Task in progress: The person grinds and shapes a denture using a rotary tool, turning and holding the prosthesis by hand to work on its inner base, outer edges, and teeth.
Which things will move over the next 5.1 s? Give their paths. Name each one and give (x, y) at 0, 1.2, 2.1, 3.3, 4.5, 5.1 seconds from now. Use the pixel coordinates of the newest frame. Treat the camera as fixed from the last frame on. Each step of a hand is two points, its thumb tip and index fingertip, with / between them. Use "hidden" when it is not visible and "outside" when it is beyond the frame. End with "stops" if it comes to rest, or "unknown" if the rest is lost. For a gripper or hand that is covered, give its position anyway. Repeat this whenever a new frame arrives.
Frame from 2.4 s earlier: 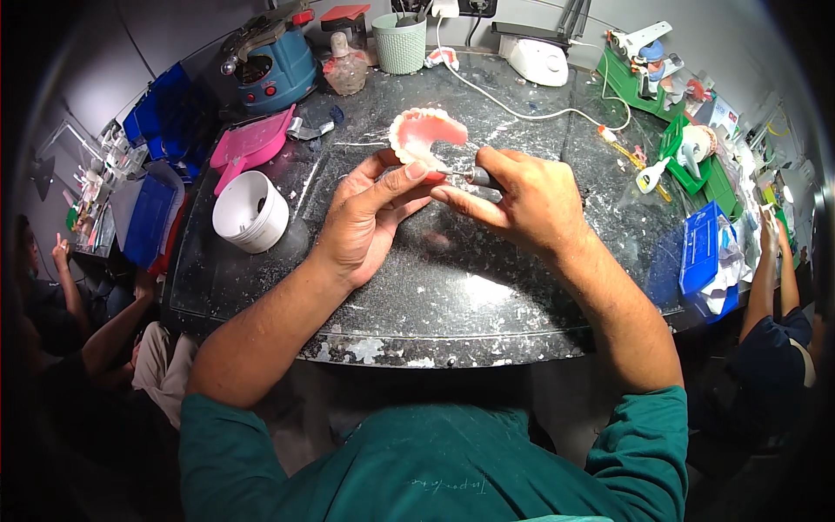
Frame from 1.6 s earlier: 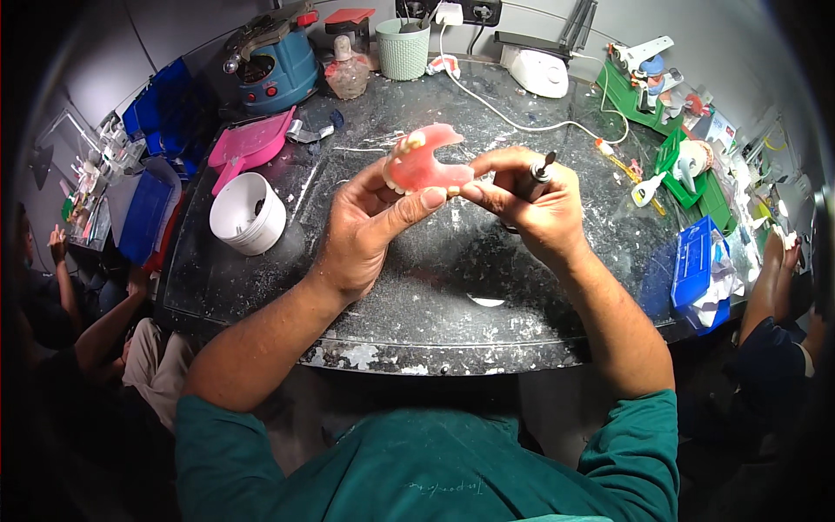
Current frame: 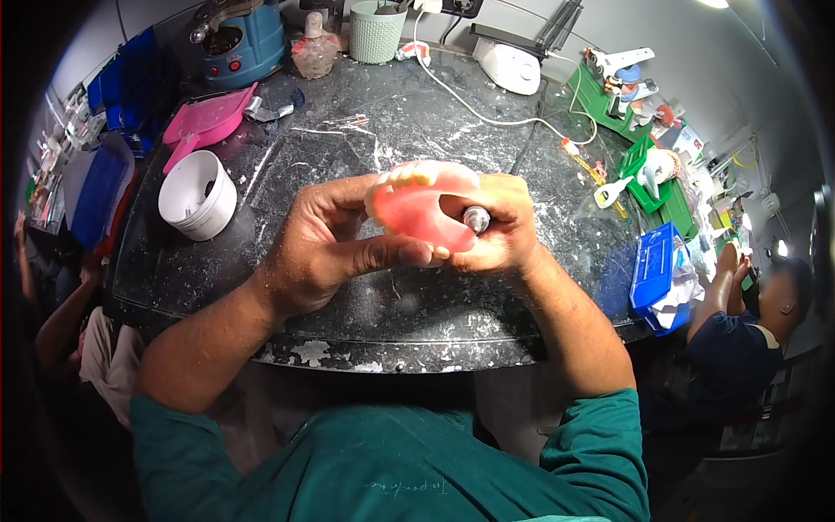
pink denture with white teeth: (417, 209) (417, 206) (390, 169) (411, 137) (420, 140) (411, 148)
dark gray rotary tool handpiece: (478, 219) (483, 224) (488, 180) (507, 166) (509, 170) (512, 179)
left hand: (418, 260)/(430, 214) (420, 263)/(431, 212) (392, 177)/(394, 130) (371, 155)/(378, 121) (381, 166)/(376, 118) (379, 160)/(375, 119)
right hand: (428, 256)/(456, 223) (427, 253)/(456, 221) (427, 173)/(435, 167) (445, 153)/(446, 124) (447, 153)/(451, 130) (438, 170)/(450, 143)

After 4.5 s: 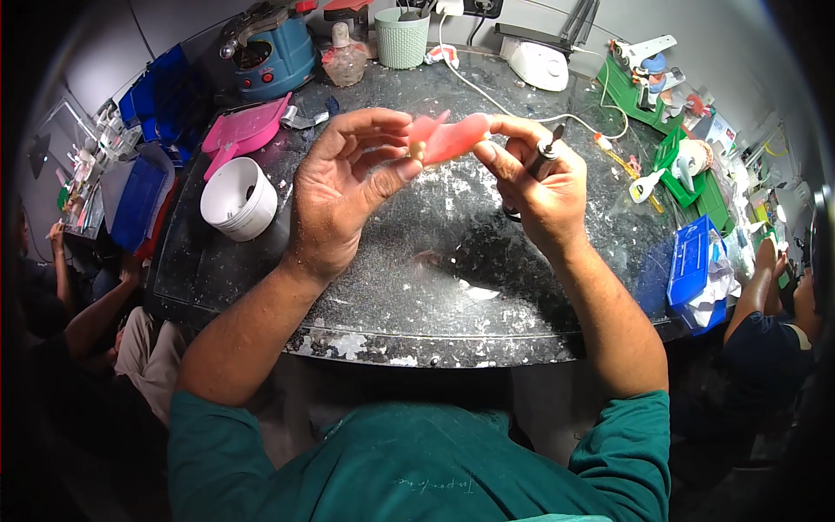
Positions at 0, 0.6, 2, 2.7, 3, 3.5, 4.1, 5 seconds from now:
pink denture with white teeth: (446, 140) (439, 147) (461, 144) (423, 146) (422, 146) (443, 157) (408, 123) (407, 137)
dark gray rotary tool handpiece: (536, 164) (538, 173) (534, 175) (520, 175) (518, 177) (509, 186) (498, 151) (592, 167)
left hand: (410, 166)/(402, 120) (408, 160)/(402, 122) (421, 170)/(407, 109) (426, 191)/(407, 150) (431, 197)/(414, 159) (420, 169)/(413, 110) (401, 154)/(381, 119) (394, 158)/(382, 128)
right hand: (475, 151)/(477, 129) (465, 168)/(476, 141) (465, 164)/(468, 147) (456, 175)/(459, 128) (451, 184)/(456, 123) (458, 181)/(453, 135) (488, 157)/(485, 132) (542, 147)/(556, 126)

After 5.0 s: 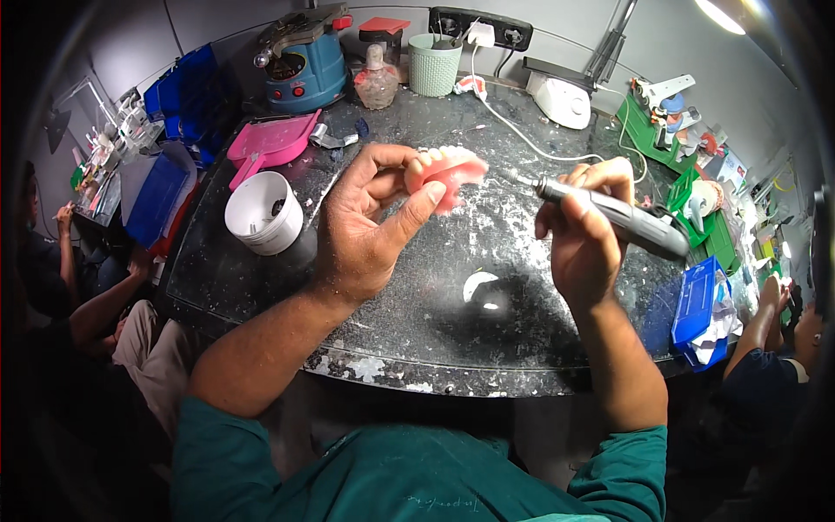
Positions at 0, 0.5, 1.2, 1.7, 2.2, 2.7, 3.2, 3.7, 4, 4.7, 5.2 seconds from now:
pink denture with white teeth: (445, 174) (450, 183) (449, 190) (448, 194) (447, 192) (446, 190) (444, 195) (447, 196) (450, 199) (449, 197) (447, 192)
dark gray rotary tool handpiece: (613, 215) (573, 262) (539, 290) (536, 291) (533, 294) (534, 299) (537, 305) stops
left hand: (430, 193)/(421, 162) (432, 184)/(426, 164) (444, 213)/(428, 181) (443, 212)/(424, 183) (442, 215)/(425, 183) (441, 209)/(424, 178) (439, 217)/(425, 183) (442, 219)/(425, 188) (444, 219)/(424, 186) (444, 219)/(426, 185) (436, 213)/(422, 180)
right hand: (570, 195)/(583, 174) (503, 216)/(530, 179) (481, 238)/(501, 208) (478, 237)/(496, 209) (475, 242)/(486, 215) (473, 257)/(484, 226) (479, 258)/(489, 238) (480, 256)/(493, 239) (479, 258)/(493, 231) (480, 254)/(495, 226) (480, 261)/(495, 240)

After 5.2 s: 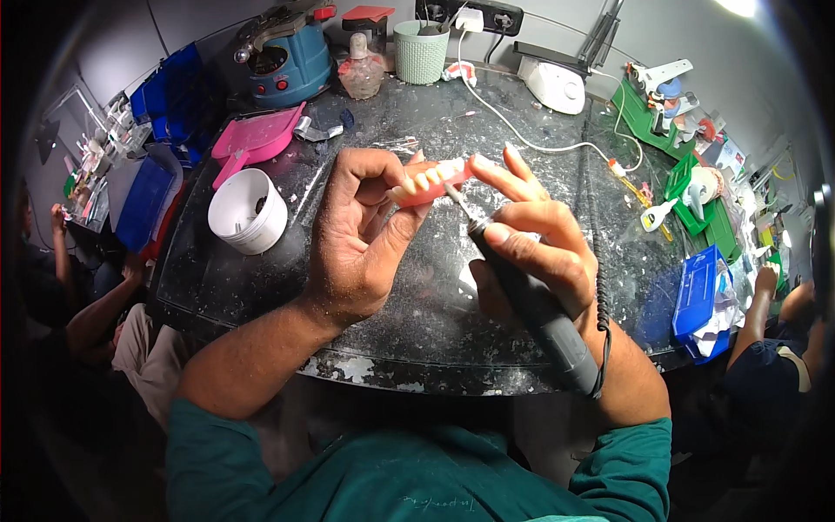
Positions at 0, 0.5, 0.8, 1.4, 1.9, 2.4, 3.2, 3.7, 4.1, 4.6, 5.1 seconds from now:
right hand: (469, 255)/(483, 234) (476, 256)/(496, 224) (469, 256)/(489, 222) (467, 261)/(495, 227) (473, 263)/(494, 234) (474, 258)/(499, 227) (470, 246)/(490, 219) (470, 237)/(484, 208) (466, 239)/(482, 210) (467, 243)/(483, 215) (467, 256)/(483, 231)

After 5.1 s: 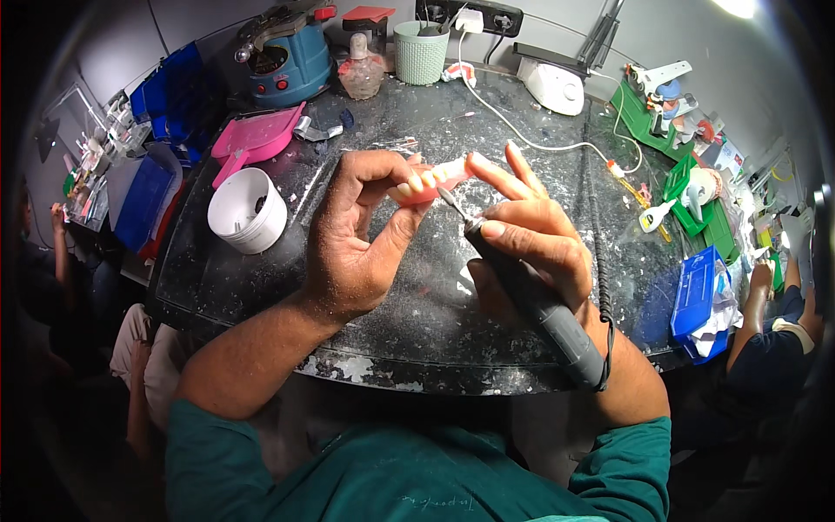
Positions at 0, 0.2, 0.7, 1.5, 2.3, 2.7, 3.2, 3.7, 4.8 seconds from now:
right hand: (467, 255)/(483, 230) (467, 254)/(481, 231) (471, 253)/(485, 233) (477, 255)/(494, 233) (473, 243)/(495, 221) (478, 234)/(504, 207) (472, 240)/(502, 208) (468, 239)/(489, 210) (463, 251)/(495, 211)

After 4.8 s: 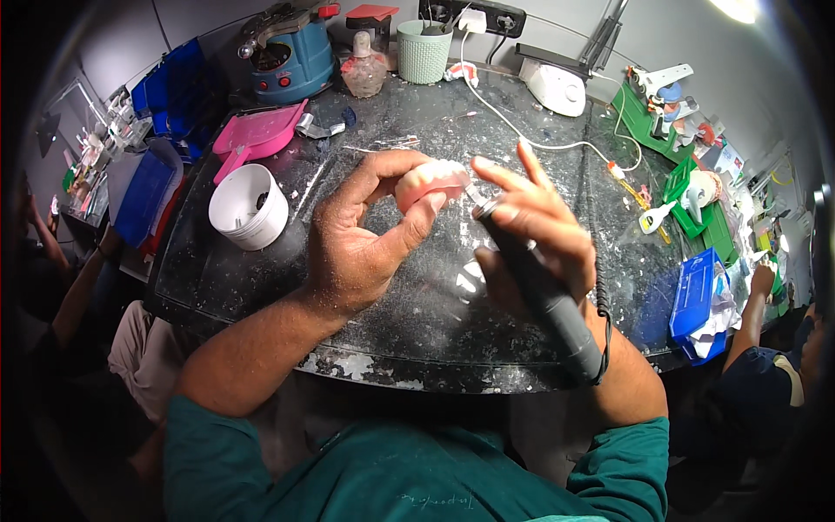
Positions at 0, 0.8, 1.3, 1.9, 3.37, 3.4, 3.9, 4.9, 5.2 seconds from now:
pink denture with white teeth: (432, 185) (438, 182) (429, 182) (412, 172) (421, 224) stops
dark gray rotary tool handpiece: (541, 291) (564, 261) (530, 298) (573, 194) (515, 331) stops
left hand: (432, 202)/(423, 163) (432, 198)/(436, 168) (427, 195)/(430, 161) (411, 181)/(410, 156) (457, 245)/(449, 165) (456, 244)/(448, 166) (445, 233)/(453, 167) (453, 233)/(447, 169) (454, 231)/(444, 169)
right hand: (465, 249)/(498, 210) (495, 210)/(509, 165) (468, 249)/(478, 216) (503, 175)/(510, 185) (456, 297)/(466, 268) (456, 299)/(467, 271) (450, 302)/(464, 275) (451, 302)/(466, 277) (446, 310)/(465, 276)

